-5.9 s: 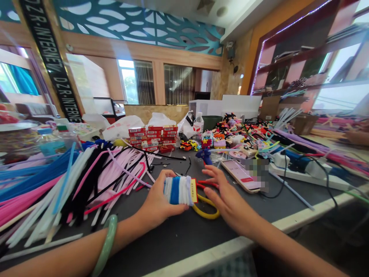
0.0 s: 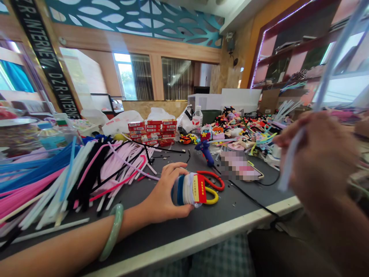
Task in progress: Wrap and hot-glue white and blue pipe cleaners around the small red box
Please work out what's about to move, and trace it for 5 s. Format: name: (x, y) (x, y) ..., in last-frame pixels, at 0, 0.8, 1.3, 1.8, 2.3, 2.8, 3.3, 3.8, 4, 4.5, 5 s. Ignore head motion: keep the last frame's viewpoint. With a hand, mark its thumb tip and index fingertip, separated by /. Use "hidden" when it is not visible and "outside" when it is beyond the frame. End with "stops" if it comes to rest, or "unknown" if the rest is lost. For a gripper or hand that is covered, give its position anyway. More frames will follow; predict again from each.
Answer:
small red box wrapped in blue and white pipe cleaners: (190, 189) (189, 190) (190, 190) (188, 189) (189, 193) (188, 194) (188, 195) (188, 197) (188, 197) (188, 195) (190, 194)
pale lavender-white pipe cleaner: (326, 81) (191, 129) (190, 131) (193, 133) (188, 139) (181, 140) (183, 140) (183, 144) (183, 145) (187, 144) (190, 145)
left hand: (190, 208)/(190, 179) (197, 214)/(192, 177) (198, 208)/(192, 177) (197, 207)/(189, 178) (198, 213)/(191, 183) (195, 211)/(190, 184) (193, 211)/(189, 185) (194, 213)/(188, 194) (194, 213)/(188, 195) (195, 210)/(190, 192) (194, 208)/(196, 196)
right hand: (297, 117)/(281, 129) (196, 143)/(198, 154) (196, 145)/(197, 155) (197, 145)/(198, 154) (187, 161)/(193, 160) (185, 175)/(192, 165) (189, 181)/(195, 167) (191, 182)/(196, 168) (190, 182)/(197, 168) (191, 180)/(198, 166) (191, 179)/(198, 165)

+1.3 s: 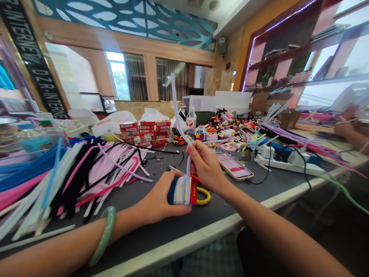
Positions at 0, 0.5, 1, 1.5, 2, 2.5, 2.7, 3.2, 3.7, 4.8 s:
small red box wrapped in blue and white pipe cleaners: (182, 191) (180, 190) (181, 194) (180, 195) (180, 196) (180, 198) (180, 198) (180, 196) stops
pale lavender-white pipe cleaner: (181, 132) (185, 134) (180, 139) (173, 141) (174, 141) (174, 145) (175, 146) (179, 145) (181, 146) (186, 148)
left hand: (189, 209)/(184, 178) (188, 207)/(181, 179) (189, 214)/(183, 184) (187, 212)/(182, 185) (185, 212)/(181, 186) (186, 214)/(180, 195) (186, 214)/(179, 196) (187, 211)/(181, 193) (186, 209)/(187, 196) (186, 212)/(186, 203)
right hand: (187, 145)/(189, 156) (188, 145)/(190, 154) (179, 162)/(185, 161) (177, 176)/(184, 166) (180, 181)/(186, 168) (182, 183)/(188, 168) (182, 183)/(188, 169) (182, 181)/(189, 167) (182, 180)/(190, 165) (182, 177)/(190, 164)

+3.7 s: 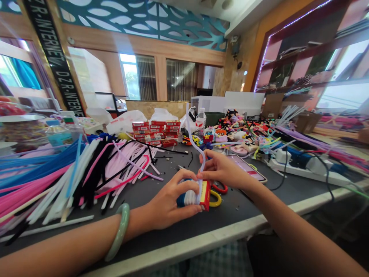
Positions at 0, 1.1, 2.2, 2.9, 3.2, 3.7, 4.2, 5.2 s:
small red box wrapped in blue and white pipe cleaners: (194, 195) (194, 195) (195, 198) (193, 195) (193, 195) (192, 195) (191, 194) (187, 187)
left hand: (199, 209)/(200, 197) (199, 213)/(199, 204) (200, 219)/(202, 211) (197, 210)/(201, 204) (196, 210)/(202, 203) (195, 209)/(203, 202) (196, 207)/(201, 204) (193, 200)/(190, 185)
right hand: (196, 180)/(202, 166) (197, 177)/(204, 165) (199, 178)/(202, 164) (195, 183)/(196, 177) (196, 186)/(195, 180) (197, 195)/(194, 179) (196, 196)/(194, 179) (191, 208)/(188, 176)

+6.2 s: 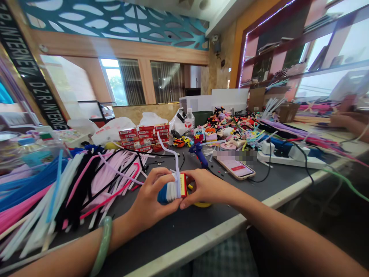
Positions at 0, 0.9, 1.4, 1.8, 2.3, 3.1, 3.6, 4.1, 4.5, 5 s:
small red box wrapped in blue and white pipe cleaners: (172, 189) (171, 182) (171, 177) (168, 175) (164, 172) (148, 165) (149, 166) (156, 168) (161, 170) (159, 170)
pale lavender-white pipe cleaner: (172, 152) (171, 151) (176, 143) (166, 146) (161, 146) (148, 150) (142, 150) (148, 147) (153, 145) (156, 142)
scissors with red and yellow handles: (193, 191) (193, 191) (193, 191) (191, 188) (189, 187) (192, 183) (192, 174) (190, 173) (189, 176) (188, 176)
left hand: (177, 194)/(176, 182) (174, 194)/(161, 160) (175, 189)/(166, 166) (172, 184)/(162, 166) (169, 182)/(158, 165) (154, 171)/(139, 160) (156, 171)/(139, 158) (162, 175)/(148, 160) (165, 176)/(153, 161) (165, 177)/(151, 163)
right hand: (182, 211)/(175, 184) (182, 198)/(177, 182) (182, 195)/(177, 174) (192, 199)/(194, 190) (192, 193)/(197, 184) (198, 187)/(200, 180) (194, 177)/(201, 178) (192, 179)/(196, 168) (191, 183)/(195, 170) (189, 183)/(194, 171)

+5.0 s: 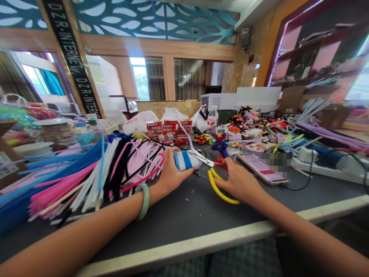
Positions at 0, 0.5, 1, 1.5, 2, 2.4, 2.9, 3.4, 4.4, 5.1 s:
small red box wrapped in blue and white pipe cleaners: (187, 160) (187, 160) (187, 160) (187, 158) (192, 161) (198, 167) (194, 164) (195, 165) (200, 173) (204, 180)
pale lavender-white pipe cleaner: (186, 133) (183, 132) (181, 137) (179, 134) (187, 140) (198, 143) (191, 142) (194, 143) (205, 121) (176, 127)
scissors with red and yellow handles: (216, 170) (216, 169) (220, 165) (220, 173) (218, 182) (223, 183) stops
left hand: (192, 168)/(180, 152) (192, 168)/(181, 152) (193, 168)/(180, 152) (191, 166)/(182, 150) (197, 170)/(186, 152) (203, 178)/(192, 156) (201, 173)/(187, 155) (201, 173)/(190, 158) (206, 179)/(195, 152) (217, 202)/(206, 167)
right hand: (215, 178)/(220, 166) (215, 175)/(219, 166) (219, 171)/(219, 165) (219, 178)/(226, 178) (217, 175)/(216, 169) (215, 177)/(215, 177) (222, 169)/(220, 174) (224, 173)/(218, 166) (210, 183)/(215, 169) (211, 188)/(213, 175)

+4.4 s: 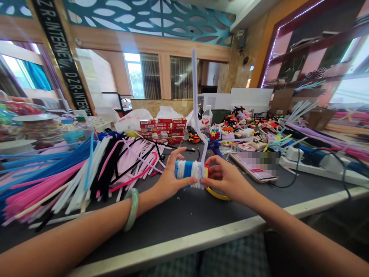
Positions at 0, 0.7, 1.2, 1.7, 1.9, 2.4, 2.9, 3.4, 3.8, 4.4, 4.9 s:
small red box wrapped in blue and white pipe cleaners: (191, 172) (195, 179) stops
pale lavender-white pipe cleaner: (197, 119) (167, 125) (109, 183) (113, 198) (109, 185) (111, 188) (111, 189) (112, 186) (113, 186) stops
left hand: (197, 178)/(186, 151) (207, 200)/(198, 166) (202, 193)/(197, 178) (202, 188)/(195, 176) stops
right hand: (201, 181)/(206, 168) (202, 187)/(204, 173) (203, 187)/(201, 176) (223, 166)/(225, 168) (231, 167)/(228, 166) (227, 167)/(224, 161) (228, 171)/(218, 168) (227, 171)/(216, 169) (228, 168)/(217, 165) (220, 170)/(217, 165) (221, 172)/(218, 168)

